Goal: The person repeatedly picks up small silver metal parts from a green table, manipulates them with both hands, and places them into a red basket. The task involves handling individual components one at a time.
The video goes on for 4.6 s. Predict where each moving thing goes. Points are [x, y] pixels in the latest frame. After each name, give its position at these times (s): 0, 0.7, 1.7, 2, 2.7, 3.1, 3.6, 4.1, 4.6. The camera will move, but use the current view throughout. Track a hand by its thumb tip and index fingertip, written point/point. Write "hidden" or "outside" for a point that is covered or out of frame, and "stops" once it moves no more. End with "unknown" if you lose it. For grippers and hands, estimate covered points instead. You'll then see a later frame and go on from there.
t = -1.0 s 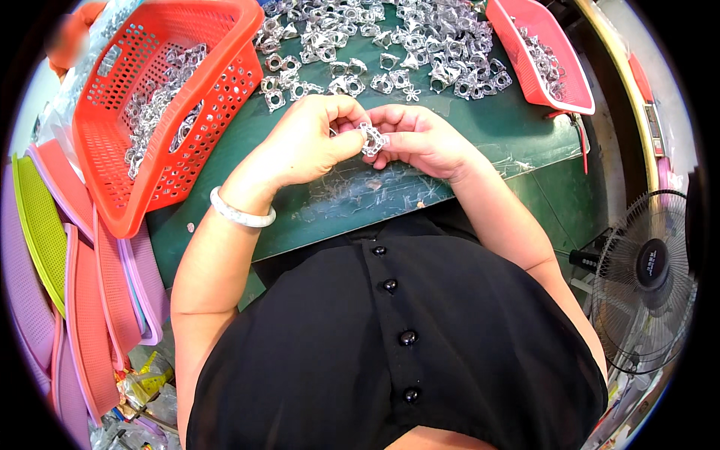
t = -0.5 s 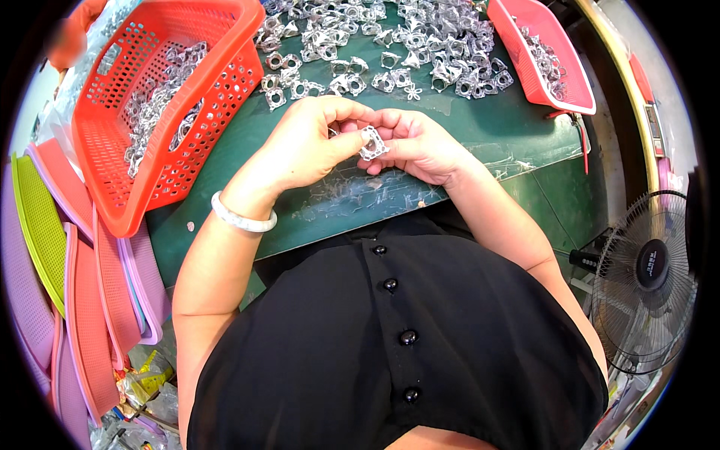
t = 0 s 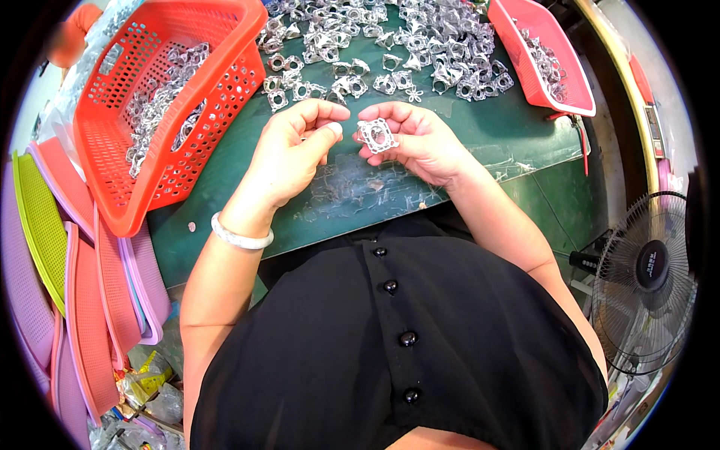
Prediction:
square silver metal part: [377, 135] [374, 133] [147, 72] hidden hidden hidden hidden hidden hidden
square silver metal part: [402, 80] [402, 80] [402, 80] [401, 80] [365, 114] [368, 124] [483, 77] [485, 96] [441, 125]
left hand: [338, 129]/[347, 118] [350, 142]/[356, 144] [128, 52]/[106, 40] [273, 113]/[268, 85] [355, 135]/[354, 111] [370, 143]/[367, 110] [368, 152]/[366, 126] [366, 157]/[369, 136] [395, 151]/[399, 116]
right hand: [380, 135]/[362, 117] [378, 134]/[363, 111] [420, 96]/[416, 77] [410, 83]/[404, 70] [379, 123]/[372, 115] [380, 137]/[372, 125] [485, 91]/[485, 86] [488, 113]/[484, 105] [449, 138]/[443, 127]

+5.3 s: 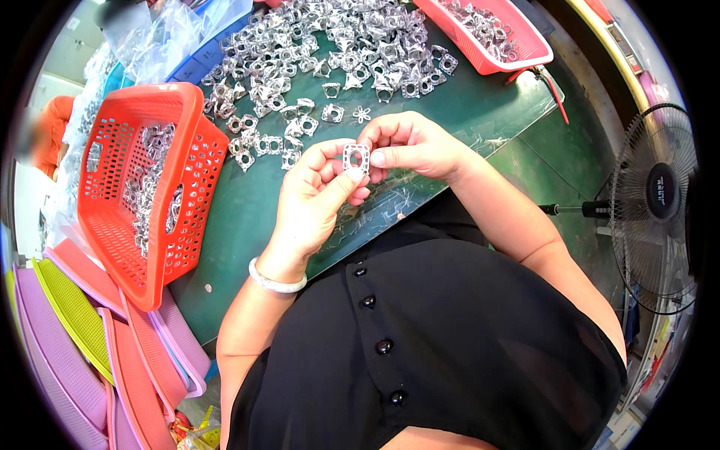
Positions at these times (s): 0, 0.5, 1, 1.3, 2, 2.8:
left hand: [359, 170]/[356, 145] [354, 171]/[355, 146] [344, 175]/[352, 147] [344, 174]/[352, 147] [346, 170]/[354, 149] [327, 160]/[349, 145]

